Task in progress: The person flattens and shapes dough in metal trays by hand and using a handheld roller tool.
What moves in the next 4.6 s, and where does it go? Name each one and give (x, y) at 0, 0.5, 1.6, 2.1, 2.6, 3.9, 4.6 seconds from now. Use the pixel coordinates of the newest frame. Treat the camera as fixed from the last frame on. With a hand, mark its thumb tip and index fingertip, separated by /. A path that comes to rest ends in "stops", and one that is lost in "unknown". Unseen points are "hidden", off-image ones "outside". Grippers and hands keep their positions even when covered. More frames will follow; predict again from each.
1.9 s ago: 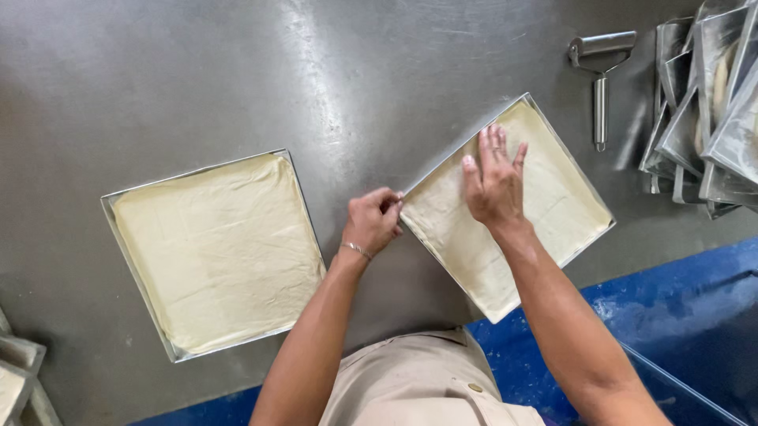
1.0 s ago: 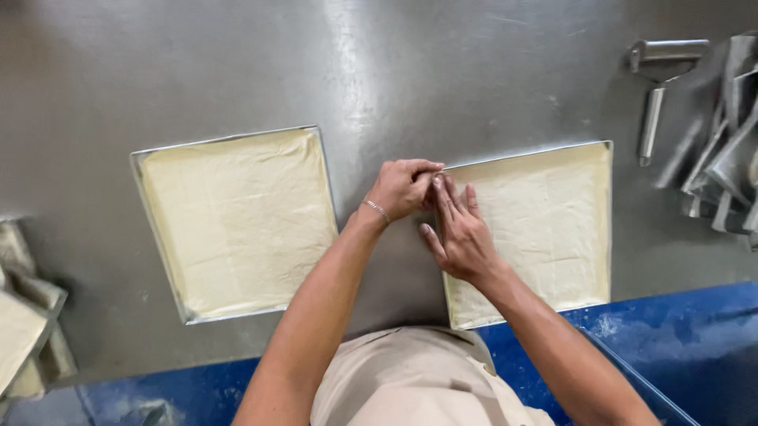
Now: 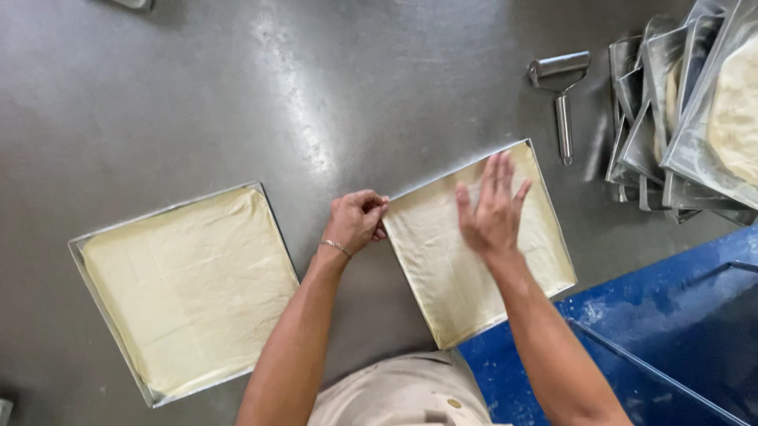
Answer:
square metal tray lined with dough: (478, 243) (479, 235) (476, 233) (465, 234) (343, 283) outside outside
square metal tray lined with dough: (187, 293) (187, 293) (187, 293) (187, 293) hidden (388, 243) (384, 246)
left hand: (386, 204)/(388, 206) (384, 204)/(385, 208) (361, 198)/(360, 187) (407, 258)/(368, 240) (284, 296)/(281, 271) (304, 188)/(313, 178) (301, 198)/(318, 196)
right hand: (456, 185)/(494, 154) (478, 171)/(524, 129) (402, 286)/(409, 236) (543, 184)/(546, 189) (519, 199)/(466, 194) (335, 286)/(337, 232) (327, 240)/(326, 195)

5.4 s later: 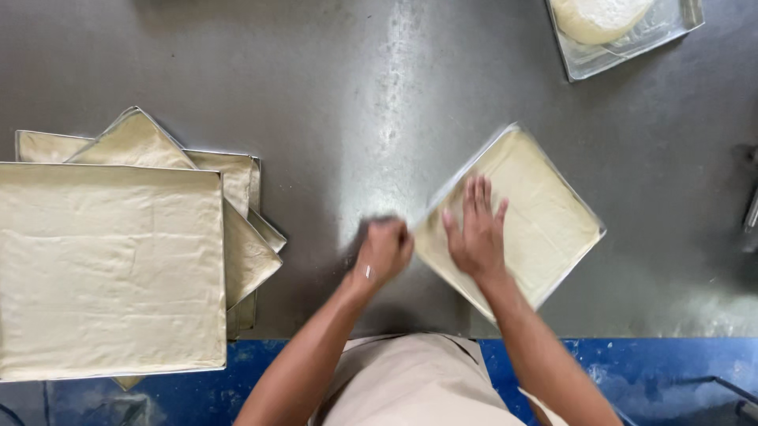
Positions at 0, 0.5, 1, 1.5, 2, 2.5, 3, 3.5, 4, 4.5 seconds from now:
square metal tray lined with dough: (509, 227) (504, 259) (495, 278) (496, 283) (499, 267) (499, 257) (501, 277) (496, 276) (495, 280) (507, 285)
left hand: (410, 234)/(404, 239) (455, 186)/(465, 160) (426, 191)/(443, 185) (435, 206)/(437, 197) (413, 240)/(417, 223) (402, 263)/(405, 239) (406, 270)/(411, 238) (454, 264)/(463, 224) (436, 210)/(436, 171) (426, 202)/(434, 192)
right hand: (447, 215)/(473, 182) (412, 278)/(442, 235) (424, 245)/(451, 201) (433, 244)/(452, 204) (448, 239)/(466, 206) (461, 223)/(480, 194) (489, 240)/(513, 218) (496, 241)/(524, 219) (506, 240)/(529, 216) (418, 256)/(451, 212)

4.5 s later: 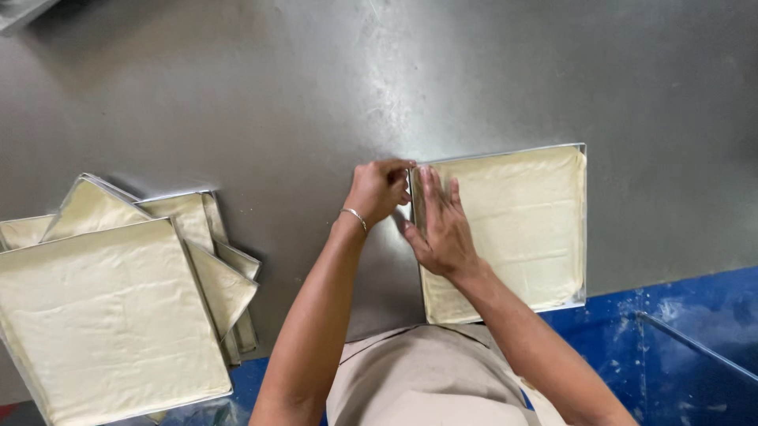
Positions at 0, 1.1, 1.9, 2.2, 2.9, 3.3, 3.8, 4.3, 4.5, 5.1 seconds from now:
square metal tray lined with dough: (501, 233) (506, 220) (519, 228) (528, 230) (527, 231) (514, 239) (504, 240) (512, 265) (511, 266) (507, 259)
left hand: (405, 168)/(413, 156) (393, 221)/(390, 231) (416, 182)/(424, 174) (422, 182)/(431, 175) (437, 187)/(435, 183) (415, 196)/(412, 204) (410, 262)/(407, 267) (414, 197)/(438, 184) (413, 197)/(437, 184) (420, 185)/(428, 177)
right hand: (406, 224)/(430, 172) (458, 186)/(491, 146) (416, 261)/(432, 205) (419, 244)/(435, 193) (438, 225)/(454, 181) (437, 216)/(469, 176) (417, 266)/(436, 220) (416, 249)/(440, 195) (423, 246)/(439, 192) (428, 226)/(453, 187)

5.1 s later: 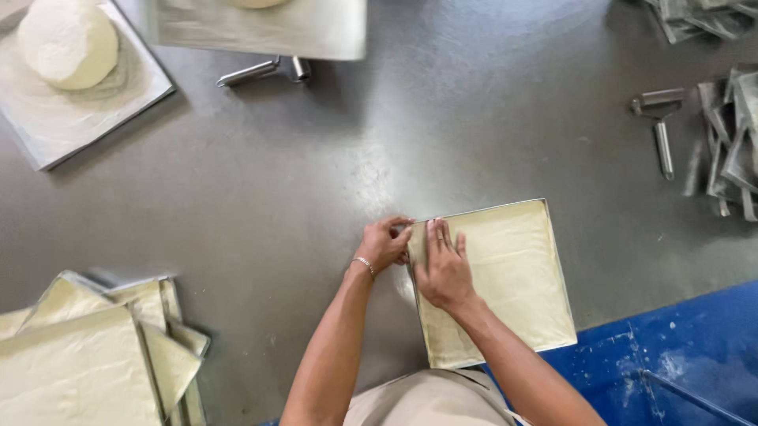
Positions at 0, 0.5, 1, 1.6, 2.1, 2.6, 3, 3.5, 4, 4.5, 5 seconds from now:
square metal tray lined with dough: (491, 283) (492, 271) (496, 276) (496, 272) (491, 264) (493, 264) (496, 268) (495, 267) (498, 268) (519, 263) (503, 264)
left hand: (406, 221)/(413, 215) (399, 227)/(408, 225) (395, 230)/(411, 230) (406, 234)/(409, 234) (399, 230)/(409, 222) (405, 229)/(412, 226) (401, 230)/(413, 224) (410, 232)/(411, 229) (406, 232)/(409, 232) (437, 327)/(434, 315) (412, 224)/(419, 213)
right hand: (415, 256)/(433, 220) (401, 297)/(407, 247) (403, 282)/(414, 234) (420, 263)/(435, 223) (425, 312)/(430, 261) (410, 307)/(415, 256) (407, 279)/(410, 236) (427, 252)/(436, 220) (469, 220)/(492, 196) (432, 258)/(450, 220) (417, 258)/(424, 217)

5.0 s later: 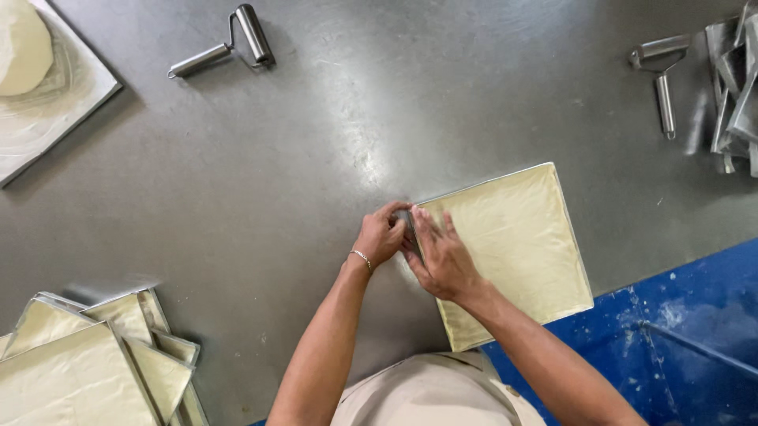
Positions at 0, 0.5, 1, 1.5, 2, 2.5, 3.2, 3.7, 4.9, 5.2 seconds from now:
square metal tray lined with dough: (501, 256) (504, 257) (522, 275) (530, 268) (519, 263) (388, 337) (135, 341) (83, 392) hidden hidden
steel handheld dough roller: (661, 72) (661, 72) (661, 72) (661, 72) (661, 72) (661, 72) (661, 72) (661, 72) (570, 232) (603, 298)
left hand: (403, 217)/(410, 204) (408, 210)/(408, 206) (398, 203)/(396, 201) (386, 205)/(379, 211) (399, 271)/(393, 271) (346, 309)/(355, 296) (106, 370)/(114, 374) (198, 356)/(202, 357) (728, 170)/(687, 156) (756, 156)/(717, 163)
right hand: (410, 254)/(416, 210) (432, 231)/(465, 188) (448, 304)/(466, 251) (503, 282)/(521, 235) (528, 266)/(543, 218) (507, 221)/(476, 214) (463, 224)/(451, 230) (565, 238)/(556, 232) (529, 275)/(540, 269) (555, 286)/(560, 307)

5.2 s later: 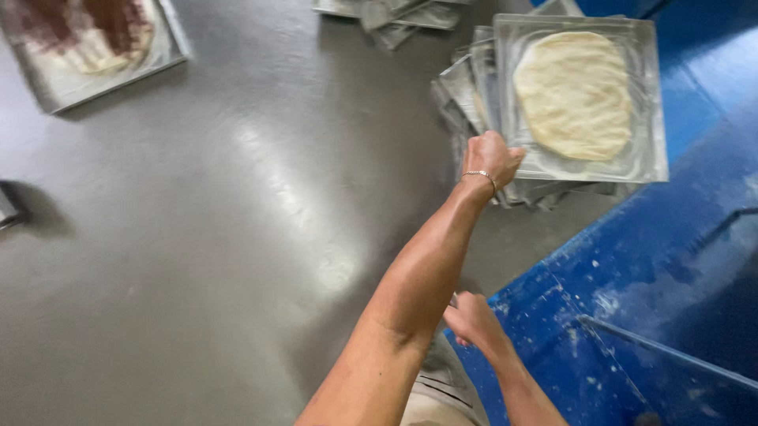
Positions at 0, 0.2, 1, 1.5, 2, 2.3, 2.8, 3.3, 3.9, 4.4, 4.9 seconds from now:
metal tray with round dough: (577, 97) (578, 95) (306, 305) (276, 293) (262, 304) (265, 297) (266, 285) (258, 263) (291, 274) (296, 279) (278, 267)
steel handheld dough roller: (454, 301) (470, 296) (410, 283) (191, 363) (253, 414) (196, 356) (241, 339) (253, 332) (282, 359) (255, 336) (272, 321)
left hand: (517, 153)/(500, 164) (519, 131)/(514, 143) (261, 329)/(253, 313) (227, 275)/(233, 263) (210, 264)/(230, 275) (214, 264)/(231, 267) (229, 291)/(211, 267) (248, 291)/(217, 276) (266, 287)/(232, 266) (264, 289)/(228, 264) (255, 289)/(220, 268)
right hand: (443, 303)/(457, 322) (474, 313)/(481, 324) (451, 266)/(458, 251) (324, 293)/(337, 281) (378, 360)/(392, 348) (327, 305)/(348, 299) (357, 292)/(373, 282) (369, 310)/(375, 300) (389, 318)/(397, 311) (360, 302)/(371, 299) (375, 286)/(382, 273)

